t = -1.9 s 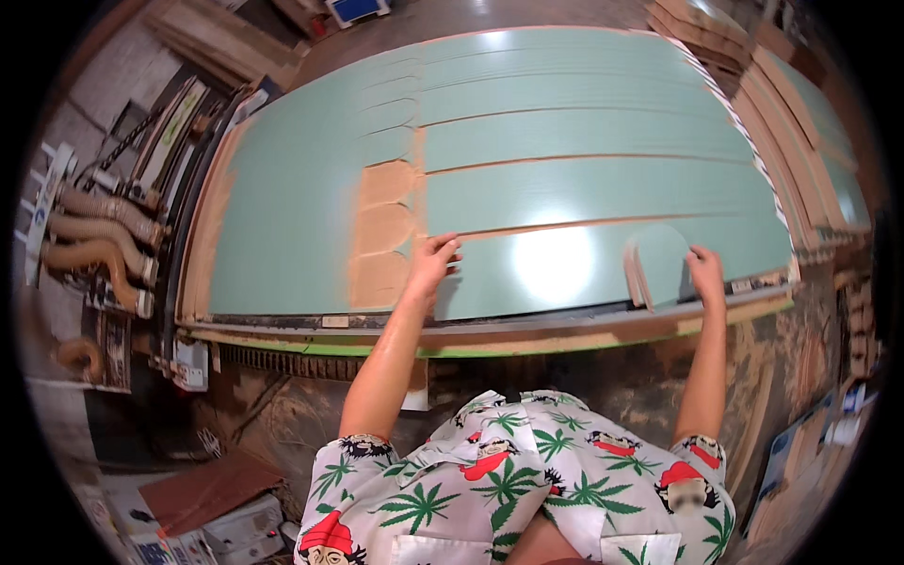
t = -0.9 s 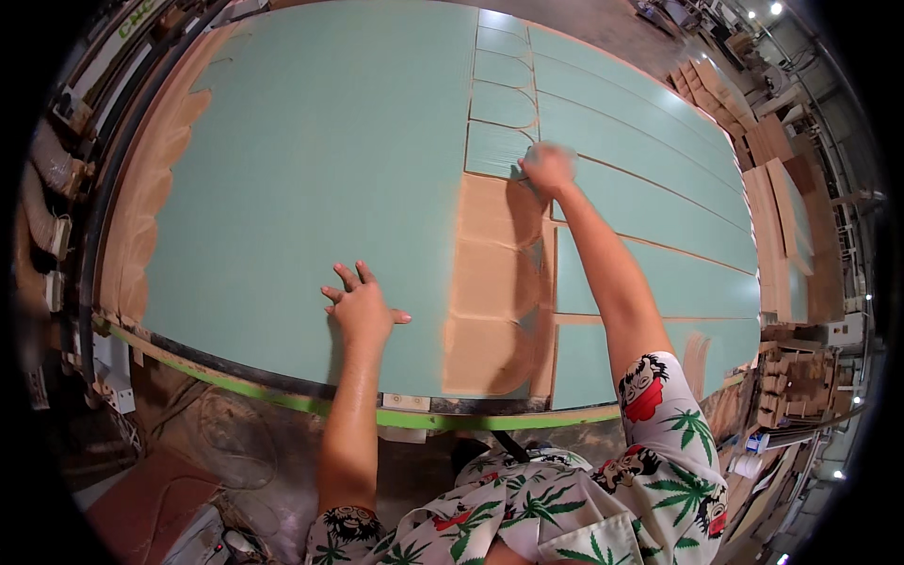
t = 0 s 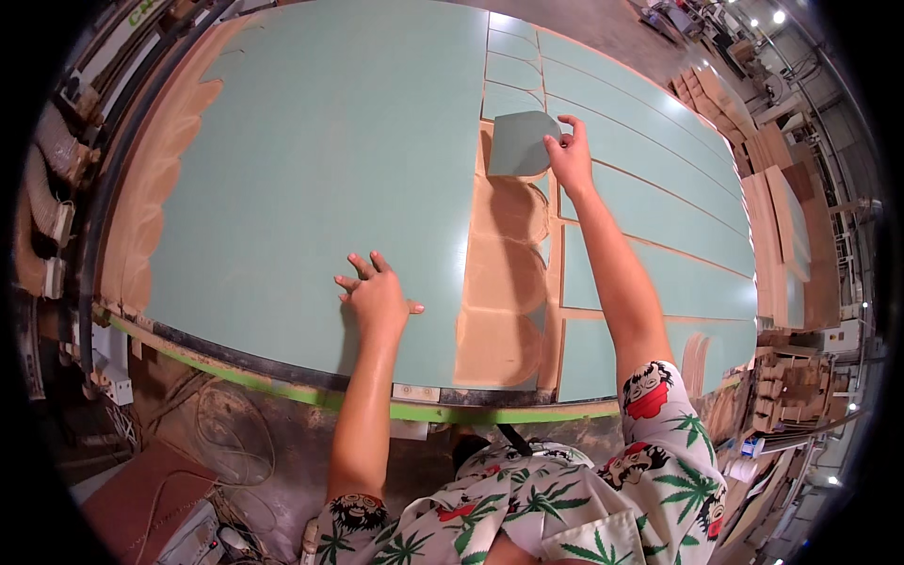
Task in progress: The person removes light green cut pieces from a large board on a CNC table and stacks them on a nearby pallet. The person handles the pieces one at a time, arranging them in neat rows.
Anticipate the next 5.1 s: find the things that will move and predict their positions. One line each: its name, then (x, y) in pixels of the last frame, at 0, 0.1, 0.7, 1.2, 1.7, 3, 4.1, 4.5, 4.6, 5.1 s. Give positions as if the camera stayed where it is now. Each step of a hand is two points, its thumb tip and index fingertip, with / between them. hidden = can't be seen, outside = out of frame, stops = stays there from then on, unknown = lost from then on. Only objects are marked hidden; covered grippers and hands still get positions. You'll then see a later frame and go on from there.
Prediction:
small green arch-shaped piece: (521, 144) (523, 153) (641, 249) (696, 342) (661, 347) hidden hidden hidden hidden hidden
bunch of small triangular offcuts: (541, 250) (541, 250) (541, 250) (541, 250) (541, 250) (535, 254) (542, 174) (525, 184) (509, 193) (504, 211)
left hand: (414, 311)/(368, 254) (415, 308)/(369, 251) (404, 294)/(362, 238) (351, 279)/(329, 253) (344, 304)/(326, 281) (395, 293)/(376, 230) (400, 303)/(383, 236) (399, 305)/(384, 238) (399, 305)/(385, 238) (392, 311)/(390, 228)
right hand: (545, 138)/(556, 124) (548, 160)/(563, 141) (675, 230)/(676, 221) (715, 311)/(710, 308) (667, 313)/(662, 312) (533, 257)/(534, 239) (537, 184)/(540, 169) (521, 195)/(523, 176) (509, 203)/(509, 183) (543, 134)/(550, 116)

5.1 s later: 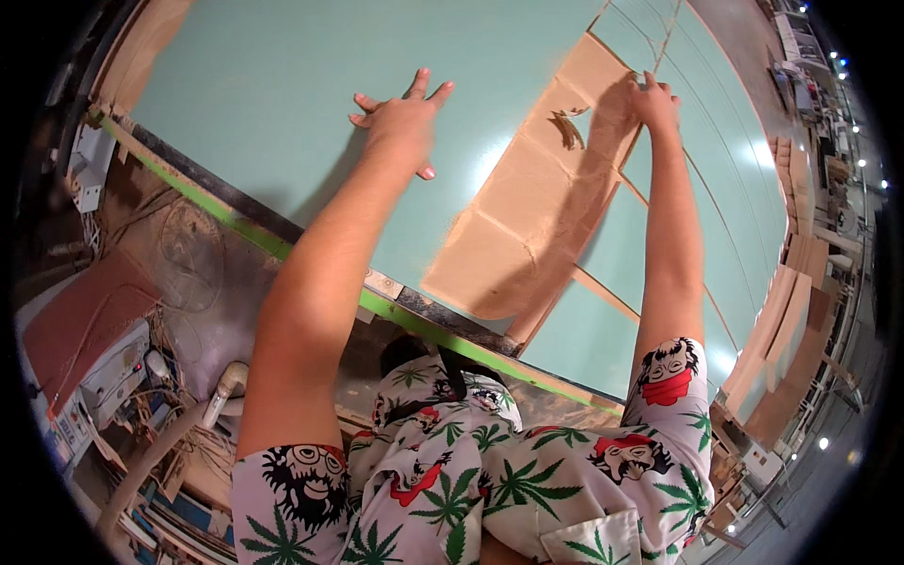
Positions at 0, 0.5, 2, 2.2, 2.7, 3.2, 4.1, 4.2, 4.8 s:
bunch of small triangular offcuts: (568, 127) (568, 127) (574, 133) (587, 203) (588, 369) (575, 435) (559, 436) (567, 435) (567, 462)
thin curved green offcut: (496, 325) (496, 325) (496, 325) (496, 325) (496, 325) (487, 337) (568, 523) (595, 540) (645, 525)
right hand: (632, 83)/(645, 73) (616, 84)/(625, 75) (565, 147)/(572, 127) (579, 217)/(587, 194) (583, 374)/(595, 362) (571, 440)/(584, 432) (555, 441)/(567, 432) (563, 440)/(574, 432) (564, 465)/(572, 461)

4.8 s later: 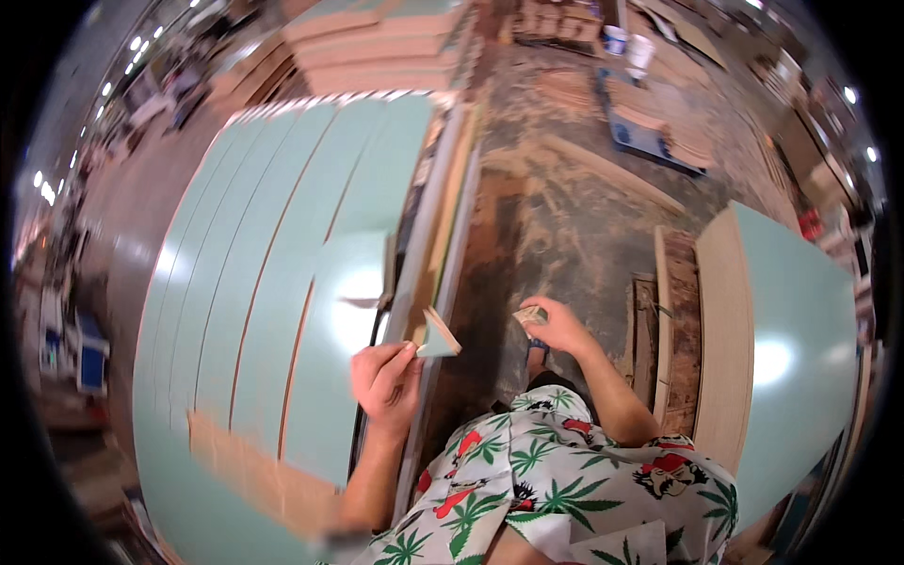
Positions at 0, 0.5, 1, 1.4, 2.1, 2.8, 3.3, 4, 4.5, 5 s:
bunch of small triangular offcuts: (530, 316) (597, 214) (598, 138) (597, 81) (574, 39) hidden hidden hidden hidden hidden
thin curved green offcut: (436, 340) (601, 180) (599, 114) (595, 63) (563, 38) hidden hidden hidden hidden hidden
left hand: (424, 356)/(416, 349) (591, 200)/(585, 201) (589, 132)/(586, 133) (588, 76)/(585, 77) (519, 60)/(514, 63) (481, 76)/(479, 86) (496, 69)/(499, 75) (502, 19)/(492, 19) (519, 53)/(515, 67) (581, 98)/(553, 117)
right hand: (529, 326)/(526, 308) (592, 213)/(588, 211) (595, 133)/(591, 135) (587, 74)/(586, 81) (570, 36)/(572, 41) (543, 38)/(542, 43) outside (485, 32)/(492, 51) (505, 67)/(527, 81) (567, 62)/(579, 77)

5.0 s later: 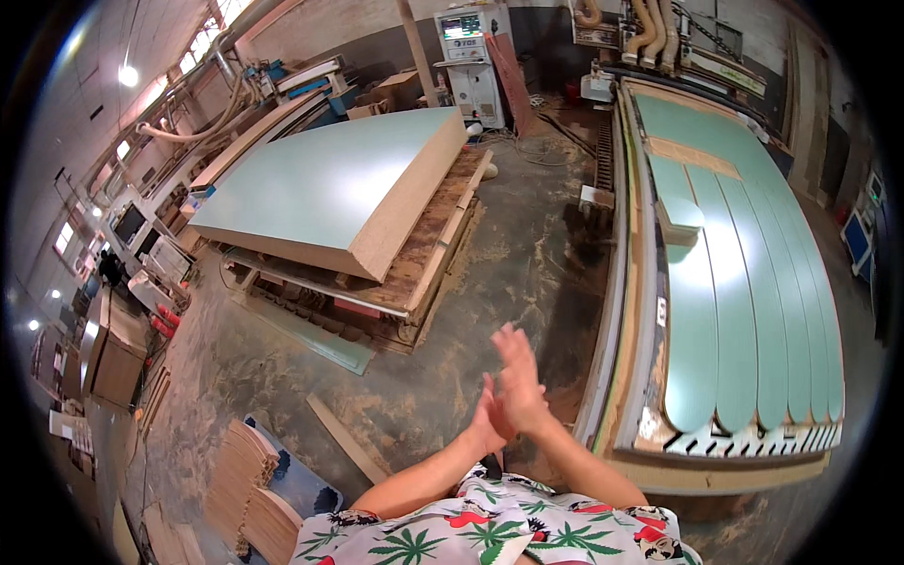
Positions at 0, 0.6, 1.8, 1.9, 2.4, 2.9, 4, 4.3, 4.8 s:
stack of green arch-shaped pieces: (679, 220) (679, 220) (683, 241) (682, 240) (702, 218) (690, 225) (549, 382) (505, 484) outside
left hand: (485, 372)/(525, 376) (514, 196)/(518, 190) (683, 230)/(677, 241) (681, 231)/(678, 241) (686, 214)/(705, 208) (672, 222)/(697, 209) (553, 364)/(574, 392) (515, 476)/(526, 487) outside
right hand: (509, 374)/(504, 342) (639, 270)/(647, 275) (688, 235)/(683, 258) (688, 234)/(682, 255) (687, 215)/(716, 235) (673, 230)/(706, 241) (538, 356)/(540, 392) (500, 475)/(494, 484) outside

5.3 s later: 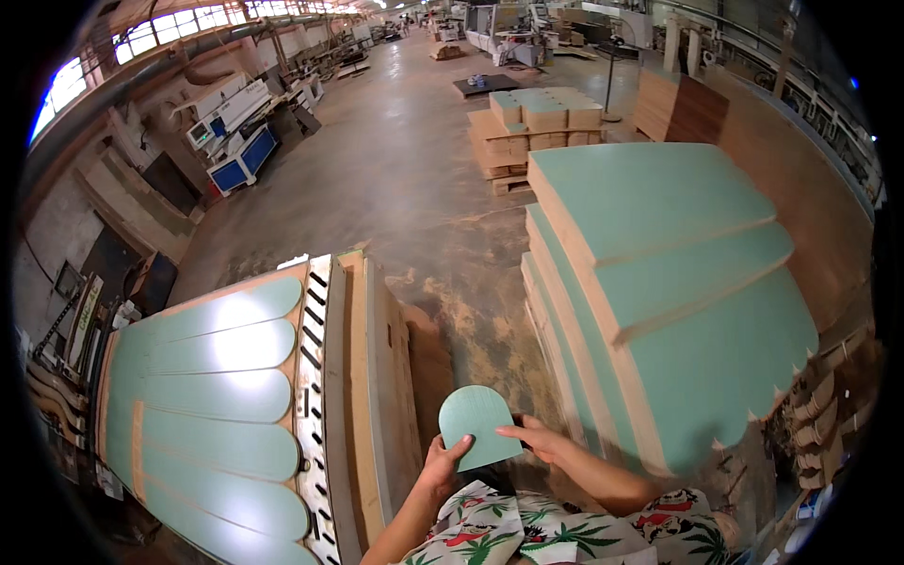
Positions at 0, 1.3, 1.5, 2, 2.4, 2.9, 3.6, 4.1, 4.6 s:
stack of green arch-shaped pieces: (479, 427) (464, 132) (498, 120) (516, 122) (516, 120) (518, 120) (518, 120) hidden hidden
left hand: (470, 436)/(462, 431) (393, 199)/(392, 210) (395, 166)/(391, 170) (411, 134)/(406, 143) (439, 128)/(436, 133) (501, 125)/(505, 139) (488, 135)/(491, 146) (496, 155)/(493, 164) (510, 192)/(515, 198)
right hand: (499, 430)/(497, 423) (471, 135)/(470, 144) (504, 122)/(506, 132) (521, 127)/(525, 138) (519, 125)/(520, 134) (520, 140)/(527, 151) (389, 166)/(385, 175) (379, 201)/(378, 206) (377, 210)/(375, 221)

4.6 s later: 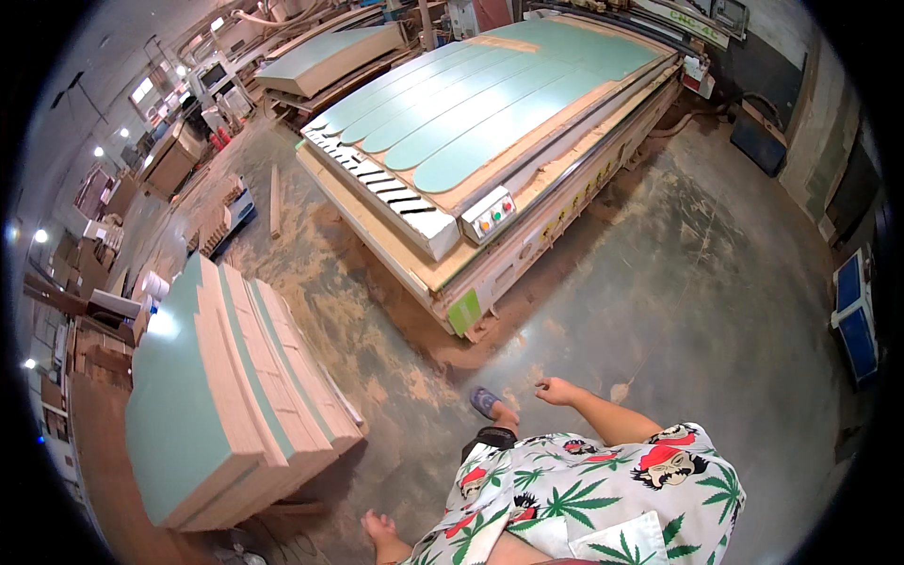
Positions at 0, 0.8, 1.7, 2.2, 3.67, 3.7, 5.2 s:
long green plank with rounded end: (388, 79) (388, 79) (388, 79) (389, 95) (335, 99) (335, 98) (259, 172)
left hand: (371, 509)/(374, 510) (313, 355)/(312, 355) (239, 277)/(241, 279) (242, 221)/(243, 223) (318, 116)/(323, 117) (322, 113)/(326, 114) (284, 101)/(288, 106)
right hand: (535, 394)/(536, 384) (323, 295)/(325, 293) (280, 154)/(290, 155) (330, 130)/(341, 138) (283, 138)/(284, 141) (283, 138)/(284, 141) (189, 212)/(197, 212)

